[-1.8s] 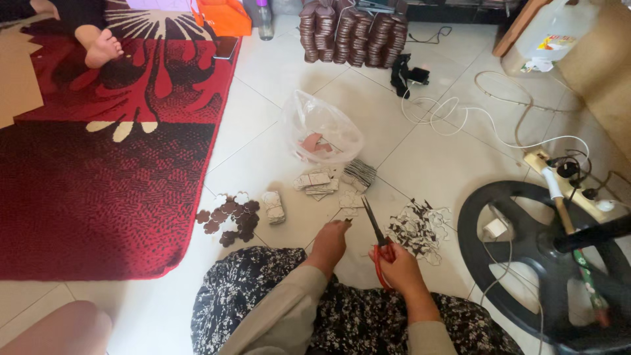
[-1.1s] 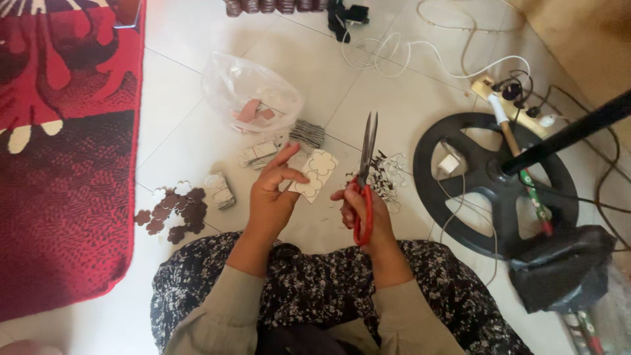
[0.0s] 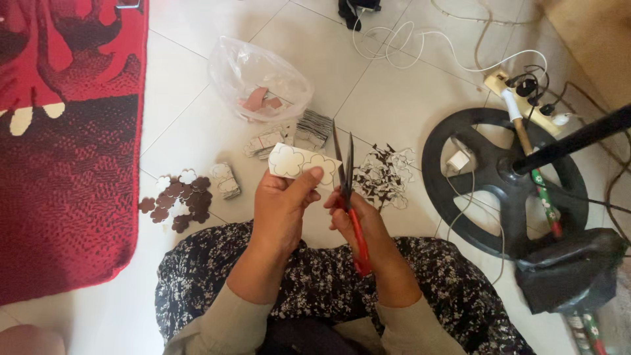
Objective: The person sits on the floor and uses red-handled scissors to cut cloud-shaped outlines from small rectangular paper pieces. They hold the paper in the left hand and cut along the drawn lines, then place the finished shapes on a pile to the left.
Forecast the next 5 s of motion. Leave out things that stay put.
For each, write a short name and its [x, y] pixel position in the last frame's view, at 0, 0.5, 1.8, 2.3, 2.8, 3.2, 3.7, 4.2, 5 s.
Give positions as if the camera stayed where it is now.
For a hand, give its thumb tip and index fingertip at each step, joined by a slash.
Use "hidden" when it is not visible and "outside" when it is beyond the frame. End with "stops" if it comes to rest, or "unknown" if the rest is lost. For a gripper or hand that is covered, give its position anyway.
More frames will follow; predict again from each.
red-handled scissors: [348, 200] [354, 207] [371, 225] [366, 222] [373, 223] [380, 222] [361, 188] [394, 195] [473, 123]
paper piece with cloud outlines: [304, 165] [317, 165] [336, 180] [329, 179] [341, 181] [343, 183] [308, 146] [340, 96] [320, 79]
left hand: [315, 171]/[307, 160] [332, 172]/[324, 160] [355, 190]/[346, 176] [348, 190]/[342, 174] [358, 191]/[351, 175] [366, 190]/[356, 177] [319, 148]/[315, 147] [352, 103]/[348, 97] [349, 87]/[336, 73]
right hand: [334, 210]/[328, 202] [339, 218]/[335, 212] [357, 238]/[352, 234] [353, 241]/[356, 237] [359, 238]/[363, 236] [368, 236]/[360, 231] [333, 202]/[339, 200] [376, 200]/[390, 192] [409, 129]/[424, 137]

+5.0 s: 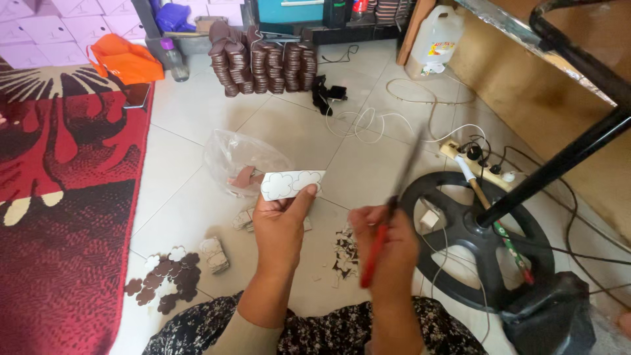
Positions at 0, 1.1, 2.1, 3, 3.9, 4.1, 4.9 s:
red-handled scissors: [391, 208] [349, 253] [361, 249] [365, 247] [365, 252] stops
paper piece with cloud outlines: [292, 184] [318, 222] [337, 233] [344, 235] [343, 241] stops
left hand: [311, 188]/[303, 179] [333, 228]/[327, 220] [350, 235]/[346, 234] [356, 236]/[351, 236] [350, 238]/[346, 230] [351, 235]/[347, 225] [352, 237]/[347, 224]
right hand: [352, 214]/[364, 218] [338, 272]/[334, 264] [348, 258]/[337, 250] [353, 255]/[337, 242] [360, 266]/[340, 253] [361, 265]/[341, 244] [364, 272]/[344, 261]

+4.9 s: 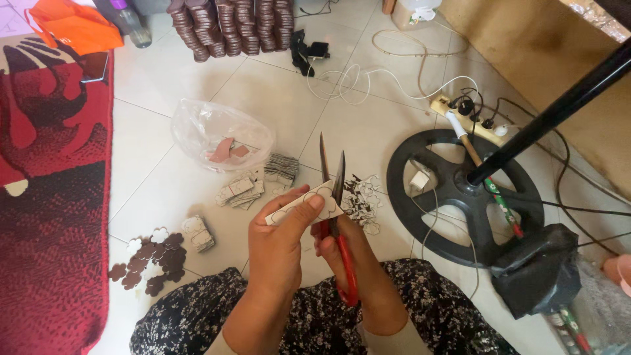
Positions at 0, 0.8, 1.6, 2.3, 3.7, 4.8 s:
red-handled scissors: [333, 219] [337, 222] [336, 223] [339, 227] [343, 210] [342, 216]
paper piece with cloud outlines: [306, 206] [303, 203] [300, 201] [300, 203] [308, 161] [306, 164]
left hand: [314, 202]/[311, 188] [313, 199]/[312, 190] [310, 200]/[309, 193] [312, 202]/[311, 195] [327, 181]/[328, 182] [322, 183]/[325, 183]
right hand: [327, 240]/[312, 227] [325, 237]/[324, 237] [322, 241]/[327, 239] [327, 242]/[329, 243] [329, 220]/[329, 228] [331, 225]/[328, 232]

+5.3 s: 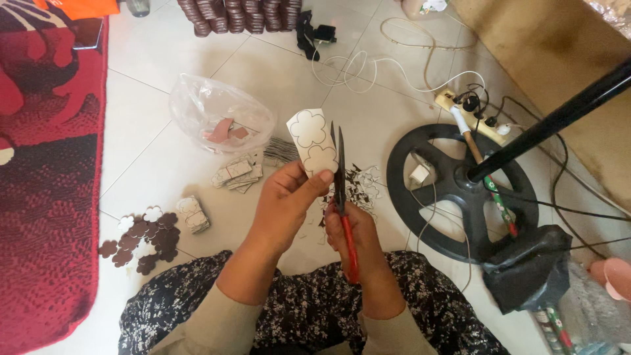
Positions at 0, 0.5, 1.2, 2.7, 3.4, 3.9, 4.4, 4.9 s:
paper piece with cloud outlines: [313, 143] [328, 144] [328, 141] [327, 157] [327, 161] [323, 173] [326, 181] [315, 177]
left hand: [324, 173]/[329, 171] [329, 174]/[323, 192] [324, 171]/[327, 178] [316, 186]/[319, 193] [330, 185]/[327, 176] [334, 189]/[329, 186] [343, 190]/[341, 179] [331, 189]/[331, 175]
right hand: [329, 211]/[325, 219] [334, 213]/[330, 216] [332, 214]/[331, 219] [327, 232]/[326, 229] [347, 230]/[324, 215] [348, 231]/[328, 219] [342, 220]/[330, 211] [340, 223]/[335, 224]

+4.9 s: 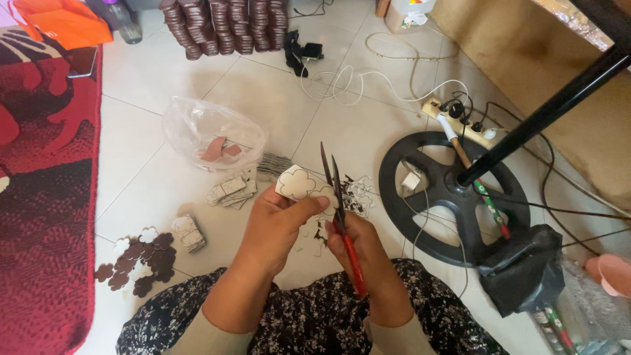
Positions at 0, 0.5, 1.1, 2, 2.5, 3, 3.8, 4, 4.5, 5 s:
paper piece with cloud outlines: [306, 190] [307, 181] [309, 174] [324, 164] [324, 164] [325, 170] [336, 167] [338, 164] [339, 171] [335, 176]
left hand: [321, 201]/[321, 188] [319, 197]/[317, 188] [316, 187]/[318, 177] [330, 182]/[330, 176] [330, 181]/[328, 174] [326, 193]/[324, 180] [335, 192]/[335, 180] [335, 187]/[339, 183] [332, 192]/[336, 194] [322, 194]/[324, 196]
right hand: [332, 233]/[328, 235] [330, 232]/[334, 235] [328, 229]/[336, 236] [331, 218]/[331, 224] [330, 220]/[333, 227] [327, 229]/[333, 229] [333, 222]/[334, 225] [335, 222]/[333, 224] [334, 227]/[333, 232] [329, 232]/[336, 236]

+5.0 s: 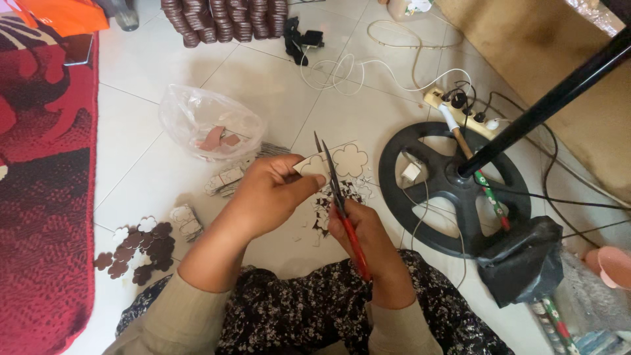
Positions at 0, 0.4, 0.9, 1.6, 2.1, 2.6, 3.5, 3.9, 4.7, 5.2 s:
red-handled scissors: [339, 204] [336, 205] [334, 207] [335, 208] [334, 211] [334, 212] [332, 214] [331, 213] [334, 203] [318, 188]
paper piece with cloud outlines: [332, 163] [328, 166] [330, 168] [332, 172] [330, 175] [324, 173] [320, 181] [321, 180] [321, 171] [306, 157]
left hand: [320, 181]/[322, 182] [314, 180]/[318, 180] [317, 177]/[313, 189] [316, 177]/[310, 177] [316, 191]/[315, 185] [316, 192]/[313, 190] [310, 190]/[313, 194] [311, 188]/[311, 192] [315, 181]/[314, 174] [299, 163]/[303, 172]
right hand: [327, 219]/[333, 224] [324, 222]/[333, 228] [328, 224]/[326, 229] [324, 224]/[327, 228] [332, 234]/[313, 218] [322, 224]/[311, 216] [321, 235]/[328, 233] [318, 233]/[330, 238] [321, 221]/[328, 227] [310, 197]/[308, 207]

